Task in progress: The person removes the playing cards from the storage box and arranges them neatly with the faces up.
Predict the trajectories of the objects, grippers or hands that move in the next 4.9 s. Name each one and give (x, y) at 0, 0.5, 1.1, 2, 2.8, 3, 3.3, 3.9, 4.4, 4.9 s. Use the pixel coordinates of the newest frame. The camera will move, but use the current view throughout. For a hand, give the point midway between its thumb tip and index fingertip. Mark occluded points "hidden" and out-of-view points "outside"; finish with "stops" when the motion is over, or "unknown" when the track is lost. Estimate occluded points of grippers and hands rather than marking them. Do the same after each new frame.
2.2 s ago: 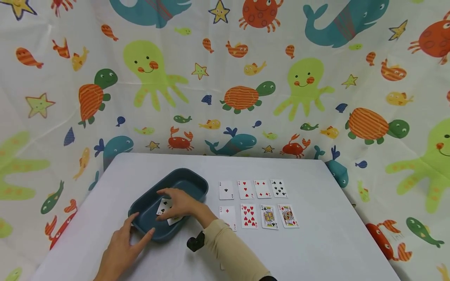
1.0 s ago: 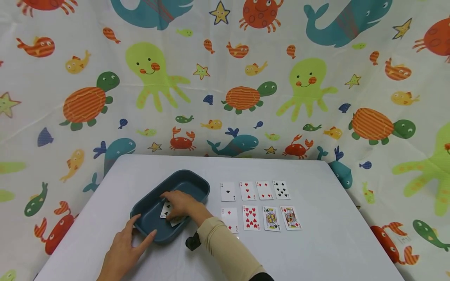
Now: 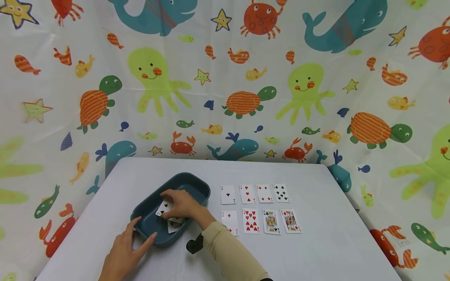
five of spades playing card: (166, 209) (168, 204) (183, 209) (232, 232) (253, 245) (254, 247) (255, 245) (254, 245) (256, 247) (257, 249)
right hand: (156, 207) (158, 201) (175, 201) (227, 224) (249, 241) (250, 241) (251, 240) (249, 236) (230, 219) (204, 208)

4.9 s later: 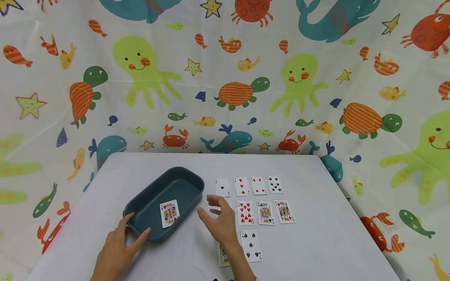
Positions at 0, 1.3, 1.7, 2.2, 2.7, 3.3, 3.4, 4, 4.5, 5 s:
jack of hearts playing card: (169, 213) (169, 213) (169, 213) (165, 212) (164, 213) (164, 217) (163, 218) (161, 218) (160, 213) (162, 206)
right hand: (198, 203) (158, 208) (156, 210) (156, 213) (156, 214) (154, 213) (153, 214) (151, 220) (151, 213) (153, 204)

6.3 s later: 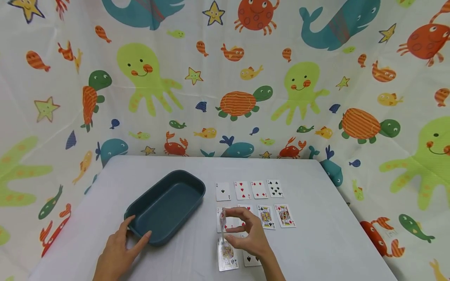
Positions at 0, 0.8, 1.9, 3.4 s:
jack of hearts playing card: (223, 225) (271, 236) (274, 247) (276, 248)
right hand: (222, 224) (267, 240) (266, 253) (258, 229)

